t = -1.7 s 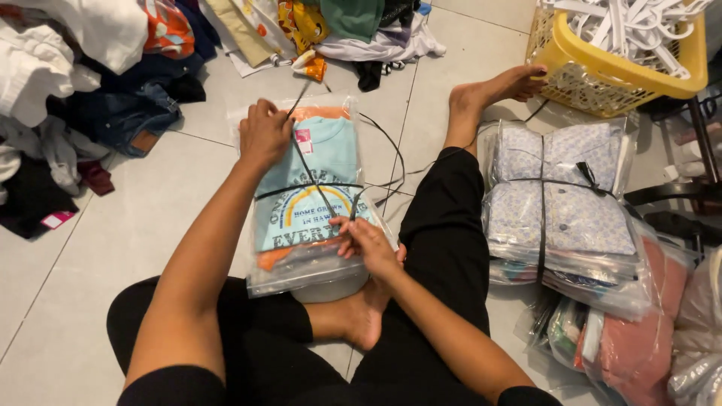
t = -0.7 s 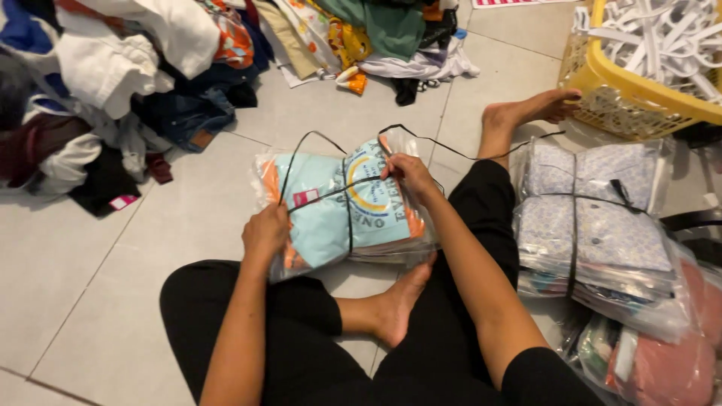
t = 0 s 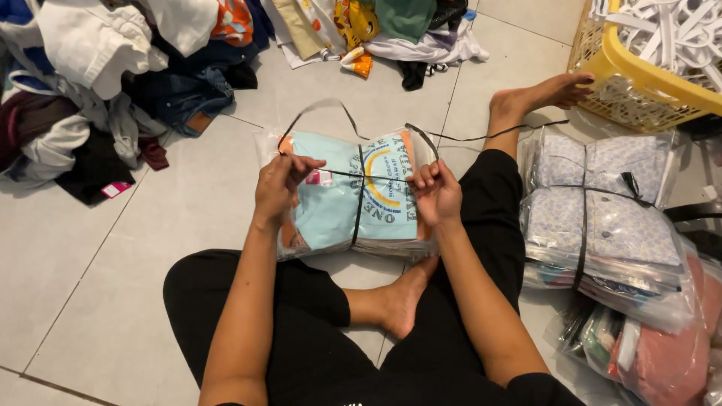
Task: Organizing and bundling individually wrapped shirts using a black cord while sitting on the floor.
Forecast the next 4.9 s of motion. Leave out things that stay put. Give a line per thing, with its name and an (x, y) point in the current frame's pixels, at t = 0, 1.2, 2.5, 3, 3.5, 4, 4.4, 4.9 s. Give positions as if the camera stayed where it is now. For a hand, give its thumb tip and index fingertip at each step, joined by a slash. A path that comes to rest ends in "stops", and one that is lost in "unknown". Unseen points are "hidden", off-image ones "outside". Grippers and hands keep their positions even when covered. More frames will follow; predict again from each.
left hand: (292, 155)/(305, 173) (237, 159)/(243, 183) (260, 180)/(267, 187) (255, 185)/(263, 193) (258, 188)/(265, 195) (258, 187)/(264, 197) (258, 195)/(264, 200) (238, 182)/(257, 184)
right hand: (442, 159)/(435, 174) (447, 166)/(445, 174) (426, 180)/(421, 184) (426, 180)/(421, 186) (424, 181)/(419, 186) (419, 181)/(413, 184) (421, 181)/(414, 184) (428, 179)/(422, 181)

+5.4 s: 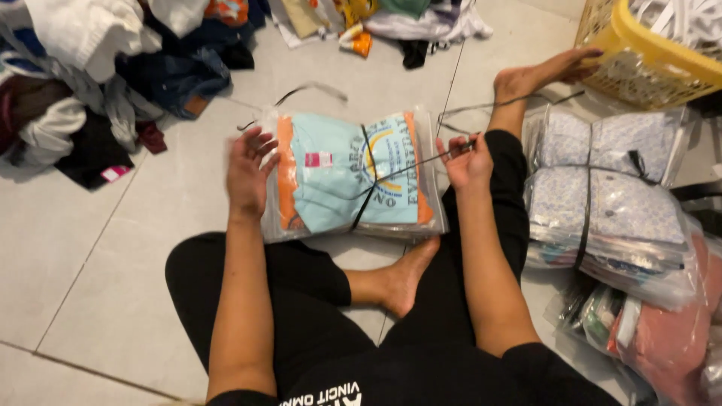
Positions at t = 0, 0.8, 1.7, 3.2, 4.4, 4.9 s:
stack of plastic-wrapped shirts with light blue printed shirt: (352, 174) (345, 175) (342, 174) (342, 174) (347, 172) (350, 156)
black cord: (377, 182) (396, 191) (370, 160) (359, 158) (353, 155) (371, 165)
left hand: (234, 146)/(257, 131) (390, 241)/(395, 169) (379, 193)/(380, 194) (238, 154)/(251, 149) (259, 175)/(265, 178) (264, 154)/(275, 157)
right hand: (480, 132)/(470, 139) (405, 150)/(398, 153) (393, 125)/(384, 127) (448, 156)/(440, 157) (420, 165)/(415, 172) (453, 152)/(442, 155)

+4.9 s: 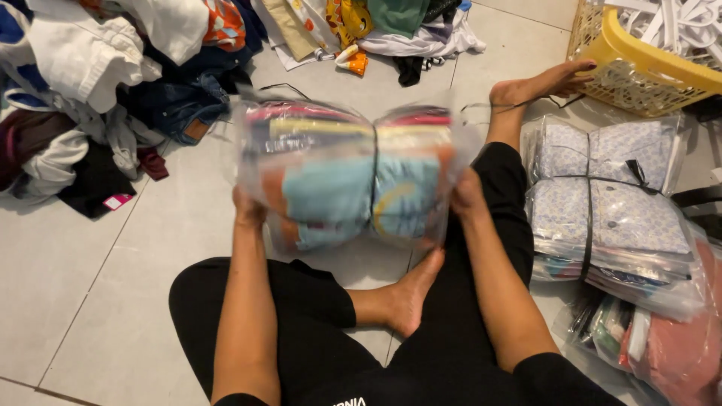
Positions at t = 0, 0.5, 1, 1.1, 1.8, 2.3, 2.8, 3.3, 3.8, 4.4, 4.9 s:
stack of plastic-wrapped shirts with light blue printed shirt: (352, 173) (355, 184) (349, 185) (347, 183) (351, 186) (349, 186) (337, 185) (337, 185) (338, 184) (371, 163) (367, 166)
black cord: (373, 180) (366, 184) (360, 177) (360, 178) (373, 177) (368, 171) (369, 170) (356, 168) (353, 179) (380, 165) (374, 166)
left hand: (268, 174)/(278, 176) (306, 171)/(299, 188) (326, 170)/(315, 175) (319, 166)/(309, 173) (375, 181)/(372, 175) (368, 174)/(369, 184) (362, 170)/(369, 168) (366, 185)/(371, 192) (381, 231)/(382, 233) (353, 176)/(346, 181) (296, 166)/(304, 169)
right hand: (453, 165)/(443, 168) (420, 164)/(413, 174) (384, 164)/(376, 170) (380, 167)/(371, 171) (373, 169)/(370, 160) (372, 178)/(358, 163) (391, 137)/(370, 144) (331, 107)/(339, 125) (321, 116)/(336, 131) (420, 151)/(423, 154) (423, 152)/(420, 160)

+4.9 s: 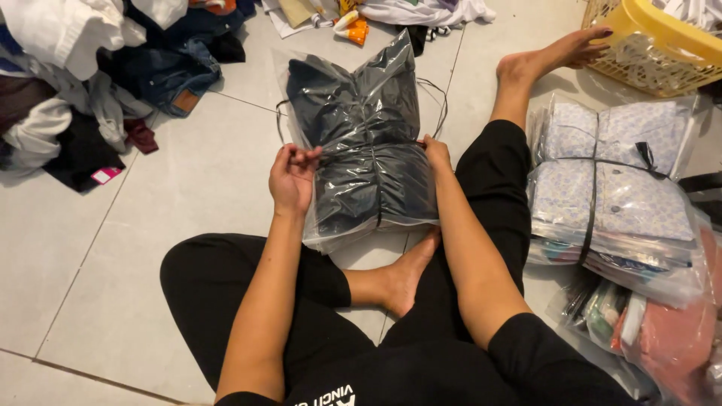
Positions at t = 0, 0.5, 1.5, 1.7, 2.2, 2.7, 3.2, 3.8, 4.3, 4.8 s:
stack of plastic-wrapped shirts with light blue printed shirt: (364, 147) (362, 149) (364, 153) (365, 155) (362, 155) (363, 196) (363, 192) (363, 198) stops
black cord: (371, 147) (362, 149) (369, 154) (369, 156) (367, 175) (356, 177) (367, 166) (360, 175) (363, 176) (371, 170)
left hand: (289, 146)/(298, 150) (267, 148)/(274, 155) (316, 177)/(310, 180) (321, 183)/(314, 186) (301, 165)/(307, 153) (312, 162)/(320, 168) (365, 170)/(368, 170) (370, 186)/(370, 181) (371, 174)/(368, 173) (375, 165)/(381, 166)
right hand: (423, 133)/(420, 141) (465, 101)/(459, 121) (431, 140)/(419, 148) (419, 144)/(419, 154) (418, 151)/(419, 145) (431, 107)/(424, 130) (380, 147)/(380, 167) (350, 157)/(329, 152) (352, 159)/(347, 161) (383, 133)/(375, 126)

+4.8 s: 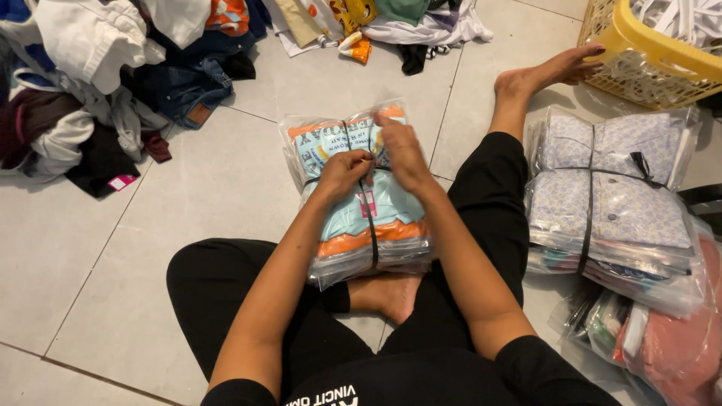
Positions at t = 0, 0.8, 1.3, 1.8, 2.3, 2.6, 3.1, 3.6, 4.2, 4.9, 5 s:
left hand: (371, 165)/(377, 166) (372, 164)/(378, 162) (370, 161)/(365, 161) (365, 162)/(361, 159) (366, 163)/(361, 160) (368, 162)/(362, 161) (365, 159)/(362, 166) (360, 163)/(356, 161) (375, 166)/(375, 162) (375, 156)/(382, 160) (376, 165)/(383, 165)
right hand: (378, 134)/(371, 128) (375, 150)/(374, 152) (376, 155)/(382, 156) (368, 172)/(370, 163) (372, 167)/(369, 164) (374, 170)/(372, 153) (388, 155)/(388, 162) (433, 132)/(426, 148) (408, 126)/(420, 145) (414, 130)/(426, 147) (417, 128)/(428, 145)

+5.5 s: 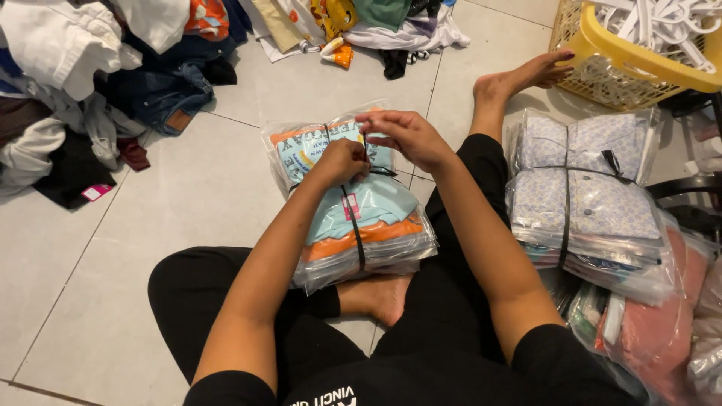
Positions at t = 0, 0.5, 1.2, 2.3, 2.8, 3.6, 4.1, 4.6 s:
stack of plastic-wrapped shirts with light blue printed shirt: (346, 197) (346, 197) (346, 197) (346, 197) (346, 197) (350, 195) (358, 202) (665, 236)
black cord: (361, 170) (360, 168) (362, 169) (361, 169) (348, 170) (343, 169) (345, 167) (629, 200)
left hand: (368, 172)/(367, 168) (365, 166)/(362, 167) (364, 168)/(368, 163) (362, 167)/(366, 161) (337, 159)/(342, 157) (315, 176)/(276, 177) (315, 181)/(297, 170) (586, 196)/(578, 146)
right hand: (377, 118)/(366, 121) (369, 167)/(362, 156) (365, 168)/(361, 165) (365, 171)/(365, 169) (380, 177)/(381, 174) (382, 171)/(392, 171) (393, 191)/(396, 173) (712, 239)/(690, 212)

